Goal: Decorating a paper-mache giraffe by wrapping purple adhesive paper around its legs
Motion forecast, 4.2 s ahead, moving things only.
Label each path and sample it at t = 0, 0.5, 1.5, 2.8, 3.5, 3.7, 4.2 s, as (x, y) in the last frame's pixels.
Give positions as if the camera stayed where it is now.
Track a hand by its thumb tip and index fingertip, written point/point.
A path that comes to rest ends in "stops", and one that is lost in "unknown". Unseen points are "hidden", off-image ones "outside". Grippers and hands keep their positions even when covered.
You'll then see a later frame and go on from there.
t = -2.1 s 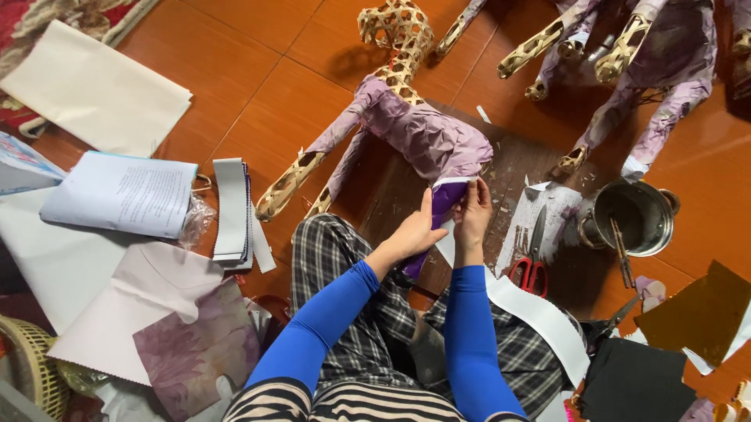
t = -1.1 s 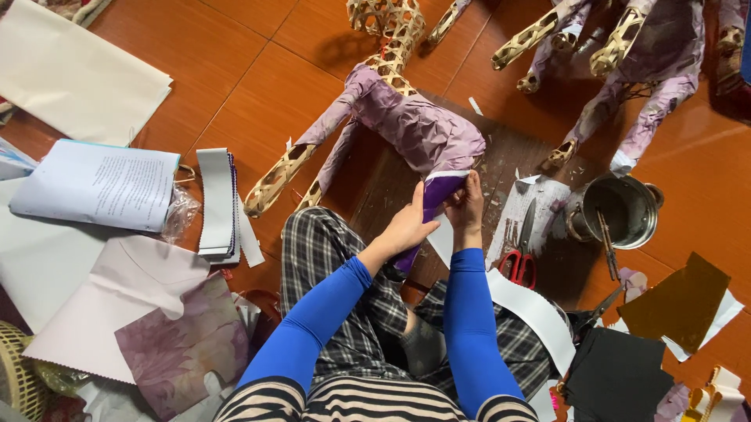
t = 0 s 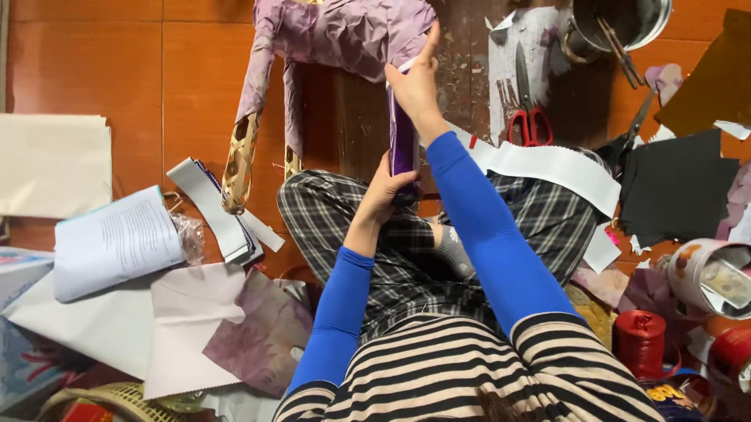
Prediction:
paper-mache giraffe with bamboo frame: (340, 29) (343, 38) outside stops
left hand: (417, 173)/(404, 147) (249, 222)/(238, 208) (414, 206)/(408, 186) (419, 194)/(413, 178) (423, 190)/(416, 176) stops
right hand: (388, 68)/(442, 20) (399, 154)/(410, 132) (621, 137)/(628, 131) (621, 183)/(621, 189) (609, 188)/(618, 181) (641, 172)/(642, 156) (642, 236)/(616, 224)

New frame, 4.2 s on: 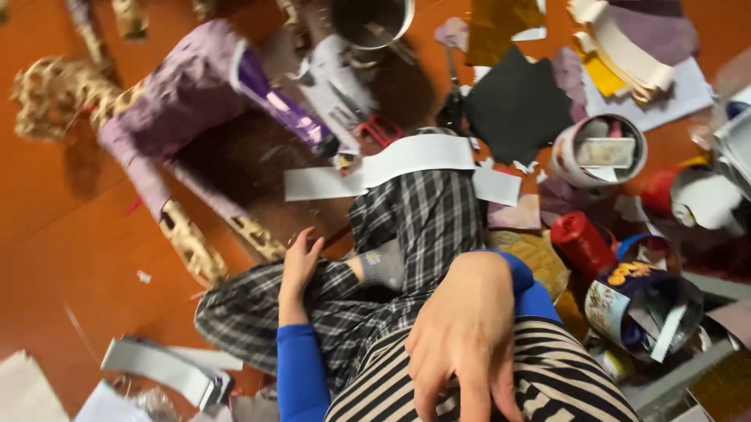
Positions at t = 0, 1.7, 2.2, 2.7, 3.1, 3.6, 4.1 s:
black paper sheet: (516, 105) (516, 105) (501, 128) (480, 159) (345, 295) (273, 285) (244, 291)
left hand: (322, 238)/(314, 226) (329, 235)/(319, 226) (330, 234)/(319, 225) (329, 234)/(319, 223) (277, 281)/(293, 252) (249, 306)/(201, 309) (207, 315)/(238, 314)

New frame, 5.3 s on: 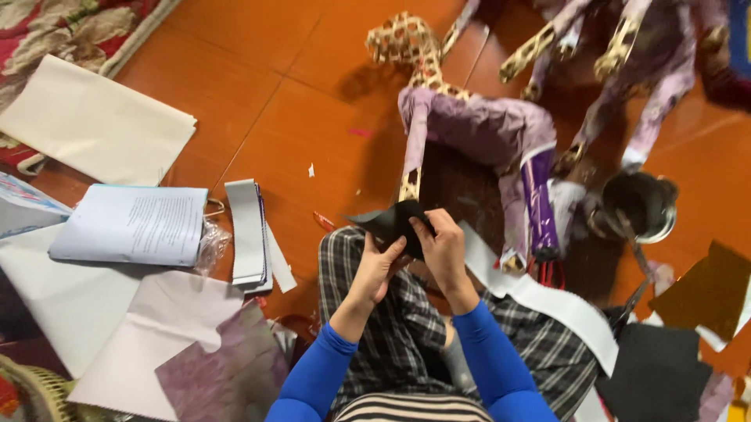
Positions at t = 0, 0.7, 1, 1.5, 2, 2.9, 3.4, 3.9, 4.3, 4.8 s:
paper-mache giraffe with bamboo frame: (475, 124) (474, 124) (470, 125) (472, 131) (453, 163) (412, 159) (465, 135) (478, 130) (484, 128) (502, 114)
black paper sheet: (395, 225) (401, 227) (407, 232) (416, 235) (413, 238) (400, 234) (391, 241) (379, 248) (385, 243) (400, 242)
purple paper strip with white backing: (546, 298) (546, 298) (546, 298) (546, 298) (546, 298) (546, 298) (532, 293) (529, 300) (543, 297) (628, 236)
left hand: (406, 237)/(381, 219) (412, 204)/(392, 201) (420, 201)/(395, 193) (432, 214)/(392, 183) (425, 215)/(403, 193) (424, 213)/(400, 196) (412, 221)/(402, 209) (400, 228)/(392, 220) (405, 223)/(395, 217) (420, 219)/(412, 218)
right hand: (412, 218)/(419, 220) (410, 213)/(413, 216) (408, 210)/(409, 217) (446, 222)/(437, 221) (412, 241)/(422, 245) (413, 224)/(412, 216) (454, 243)/(457, 234) (453, 264)/(453, 261) (478, 255)/(474, 246) (657, 194)/(658, 195)

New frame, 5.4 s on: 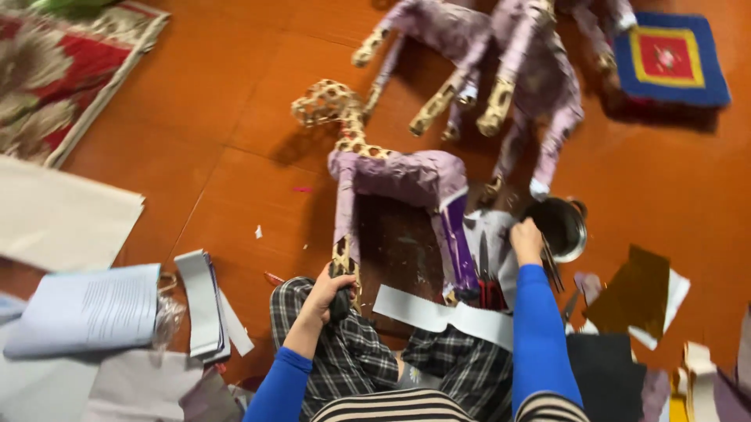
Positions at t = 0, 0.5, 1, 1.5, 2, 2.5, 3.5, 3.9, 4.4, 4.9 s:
paper-mache giraffe with bamboo frame: (397, 176) (374, 195) (376, 196) (360, 198) (365, 199) (365, 199) (365, 199) (365, 199) (374, 209) (386, 197)
black paper sheet: (340, 301) (344, 298) (354, 294) hidden hidden hidden hidden (347, 307) hidden hidden
purple paper strip with white backing: (507, 267) (523, 279) (473, 315) (385, 292) (374, 302) (367, 302) (348, 277) (352, 278) (362, 280) (368, 279)
left hand: (358, 276)/(347, 267) (361, 274)/(352, 266) (369, 260)/(362, 258) (331, 249)/(341, 243) (297, 246)/(312, 244) (335, 279)/(333, 286) (324, 274)/(325, 280) (324, 275)/(329, 280) (331, 282)/(331, 268) (361, 289)/(337, 266)
right hand: (520, 225)/(523, 224) (541, 240)/(539, 221) (370, 291)/(366, 266) (333, 290)/(327, 269) (331, 297)/(324, 274) (327, 302)/(323, 273) (381, 284)/(381, 285) (376, 283)/(376, 283) (375, 290)/(375, 292) (371, 283)/(362, 284)

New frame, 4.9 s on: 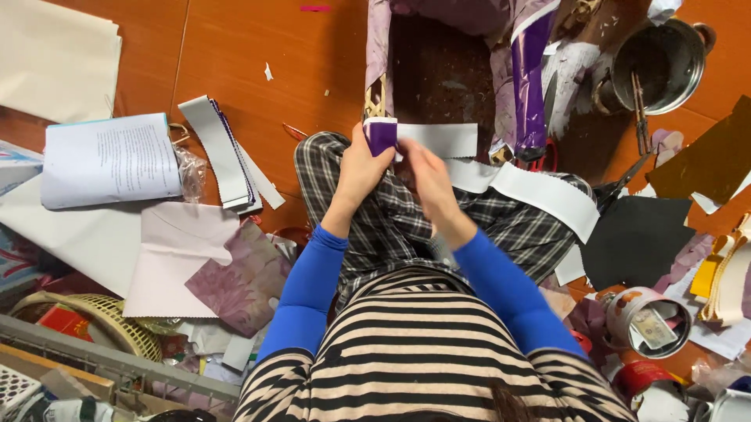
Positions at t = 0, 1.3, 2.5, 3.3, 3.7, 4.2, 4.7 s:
paper-mache giraffe with bamboo frame: (452, 9) outside outside outside outside outside outside
purple paper strip with white backing: (405, 138) (396, 104) (413, 99) (310, 7) (446, 89) (406, 107) (370, 107)
left hand: (395, 150)/(365, 121) (410, 107)/(445, 70) (395, 131)/(374, 107) (383, 21)/outside (390, 95)/(371, 61) (387, 117)/(360, 83) (390, 110)/(344, 67)
right hand: (408, 143)/(396, 144) (375, 131)/(404, 112) (353, 112)/(364, 115) (357, 118)/(399, 74) (394, 101)/(394, 120) (376, 88)/(368, 89) (359, 58)/(352, 82)

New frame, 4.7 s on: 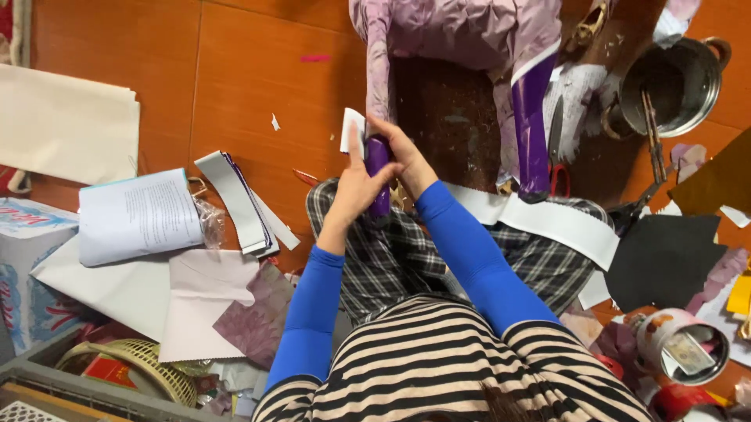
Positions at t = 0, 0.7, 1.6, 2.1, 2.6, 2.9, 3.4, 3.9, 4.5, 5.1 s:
paper-mache giraffe with bamboo frame: (452, 26) (453, 24) (453, 22) (458, 19) (447, 20) (451, 15) (442, 18) (437, 11) (450, 11) (441, 12)
black paper sheet: (378, 222) (374, 220) (379, 222) (380, 219) (376, 222) (383, 223) (371, 221) (361, 207) (369, 210) hidden
purple paper strip with white backing: (375, 155) (399, 112) (376, 151) (382, 133) (377, 127) (377, 120) (367, 130) (359, 130) (367, 138) (370, 152)
wooden glue stick: (652, 136) (652, 136) (652, 136) (652, 136) (652, 136) (652, 136) (652, 136) (652, 136) (654, 108) (594, 127)
left hand: (395, 160)/(348, 121) (381, 114)/(351, 87) (376, 116)/(327, 83) (385, 78)/(376, 58) (390, 117)/(366, 94) (405, 124)/(361, 76) (349, 89)/(342, 80) (333, 76)/(336, 72) (374, 87)/(360, 72) (363, 86)/(349, 63)
right hand: (361, 108)/(357, 128) (395, 122)/(397, 131) (359, 108)/(367, 97) (397, 97)/(394, 105) (403, 104)/(394, 114) (371, 54)/(364, 79) (368, 57)/(357, 69) (365, 90)/(367, 90) (647, 121)/(650, 119) (578, 150)/(583, 140)

